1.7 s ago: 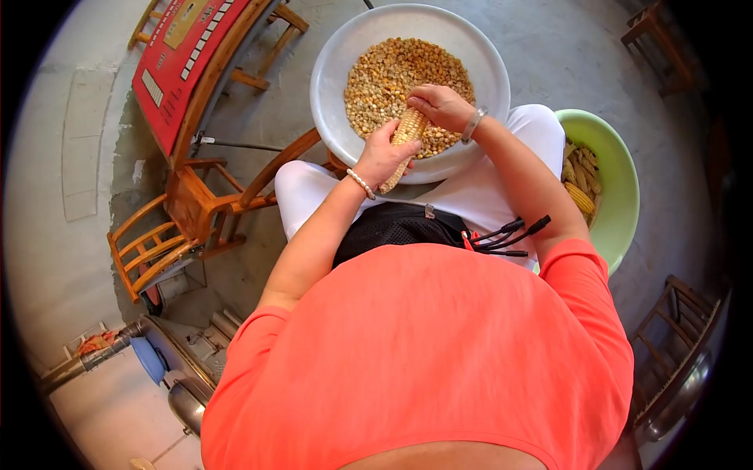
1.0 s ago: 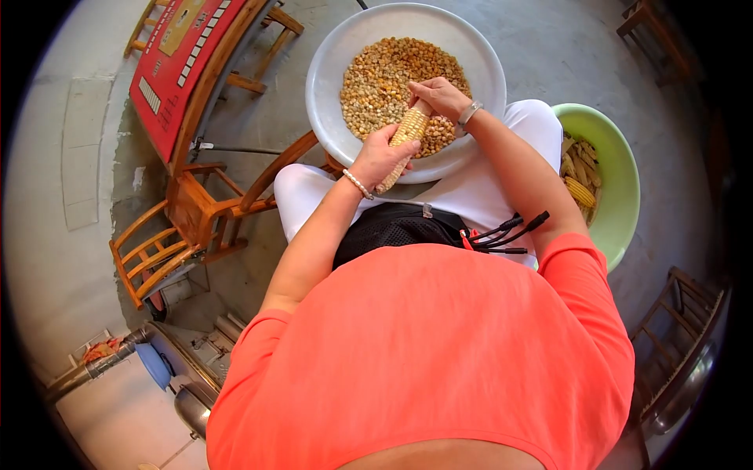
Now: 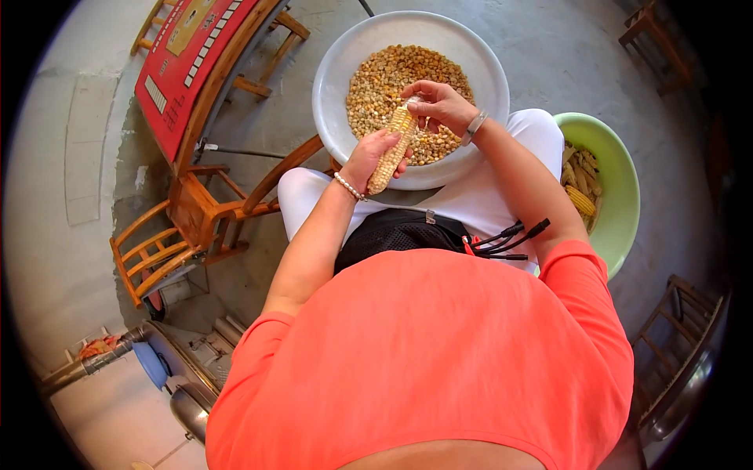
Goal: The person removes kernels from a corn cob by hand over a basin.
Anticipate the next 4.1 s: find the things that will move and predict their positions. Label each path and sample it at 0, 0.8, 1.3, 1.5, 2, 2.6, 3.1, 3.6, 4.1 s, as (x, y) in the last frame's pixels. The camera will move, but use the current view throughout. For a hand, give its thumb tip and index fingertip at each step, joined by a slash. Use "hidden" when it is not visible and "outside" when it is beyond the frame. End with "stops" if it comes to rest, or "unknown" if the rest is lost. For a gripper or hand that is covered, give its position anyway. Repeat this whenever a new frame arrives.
pale yellow corn cob: (393, 145) (392, 147) (401, 148) (404, 147) (392, 133) (419, 71) (458, 44) (392, 109) (412, 126)
left hand: (395, 131)/(407, 135) (393, 131)/(406, 134) (410, 140)/(412, 141) (416, 142)/(416, 139) (390, 130)/(397, 122) (343, 76)/(362, 79) (314, 86)/(354, 81) (385, 93)/(384, 97) (386, 125)/(382, 135)
right hand: (409, 106)/(402, 99) (411, 106)/(403, 109) (411, 99)/(409, 103) (416, 98)/(409, 96) (424, 100)/(415, 88) (416, 100)/(424, 55) (435, 67)/(454, 36) (403, 133)/(393, 98) (421, 135)/(418, 125)

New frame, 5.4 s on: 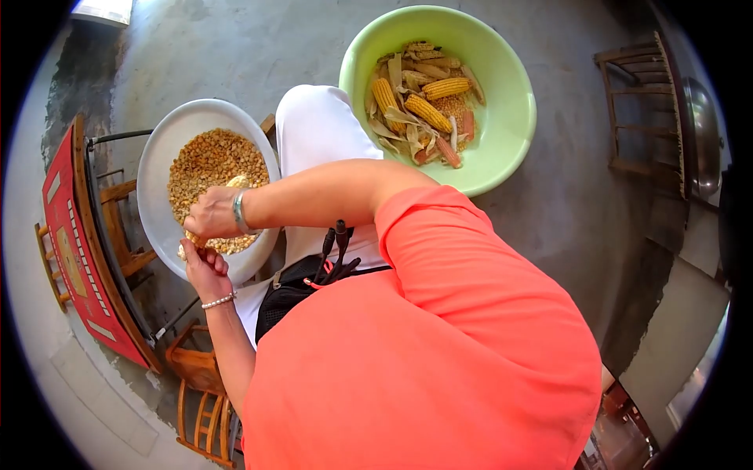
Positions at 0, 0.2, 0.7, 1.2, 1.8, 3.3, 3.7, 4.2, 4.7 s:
left hand: (181, 238)/(202, 246) (185, 236)/(203, 247) (193, 241)/(206, 248) (200, 246)/(206, 248) (192, 241)/(209, 246) (198, 245)/(203, 238) (190, 241)/(199, 237) (190, 244)/(198, 242) (196, 240)/(210, 246)
right hand: (206, 228)/(204, 220) (210, 226)/(207, 219) (221, 229)/(210, 219) (215, 242)/(202, 231) (217, 220)/(211, 215) (225, 244)/(209, 230) (224, 235)/(197, 219) (232, 235)/(221, 225) (229, 230)/(219, 222)

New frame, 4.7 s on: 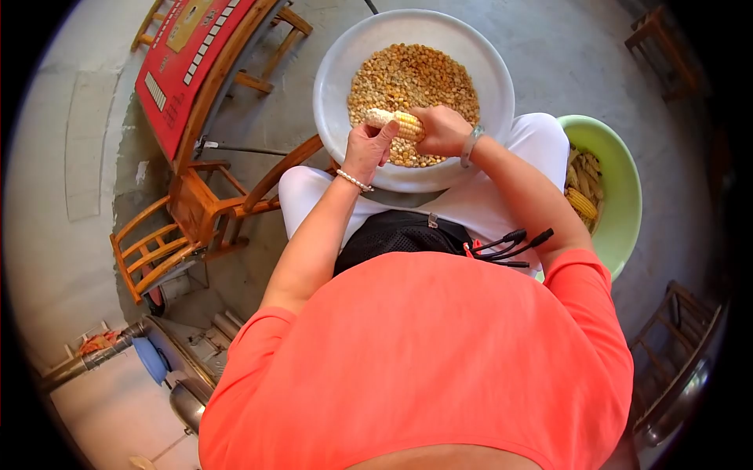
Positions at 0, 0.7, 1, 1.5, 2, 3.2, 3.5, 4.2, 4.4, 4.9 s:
right hand: (421, 144)/(416, 129) (424, 155)/(420, 144) (408, 140)/(415, 136) (424, 136)/(421, 121) (421, 152)/(415, 136) (426, 136)/(424, 124) (427, 137)/(424, 125) (420, 145)/(418, 132) (422, 146)/(419, 132) (417, 143)/(413, 124)

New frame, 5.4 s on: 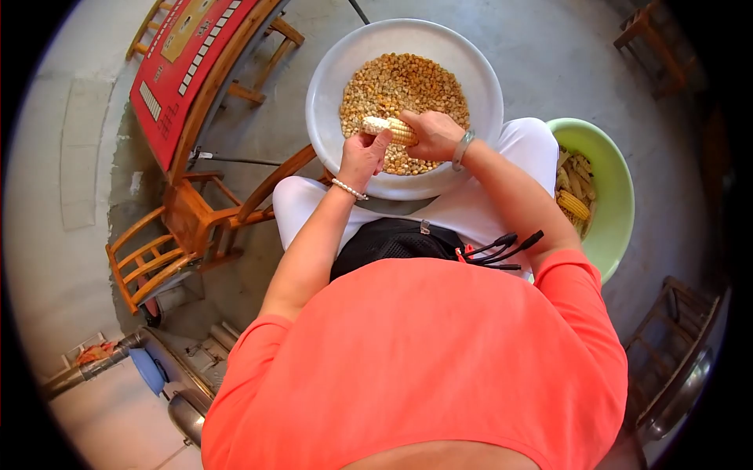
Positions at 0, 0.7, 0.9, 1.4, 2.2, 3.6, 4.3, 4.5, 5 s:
right hand: (412, 147)/(411, 128) (416, 152)/(408, 135) (413, 153)/(407, 136) (412, 148)/(408, 130) (414, 140)/(413, 132) (412, 145)/(411, 127) (405, 158)/(404, 140) (398, 155)/(405, 142) (417, 135)/(415, 125)

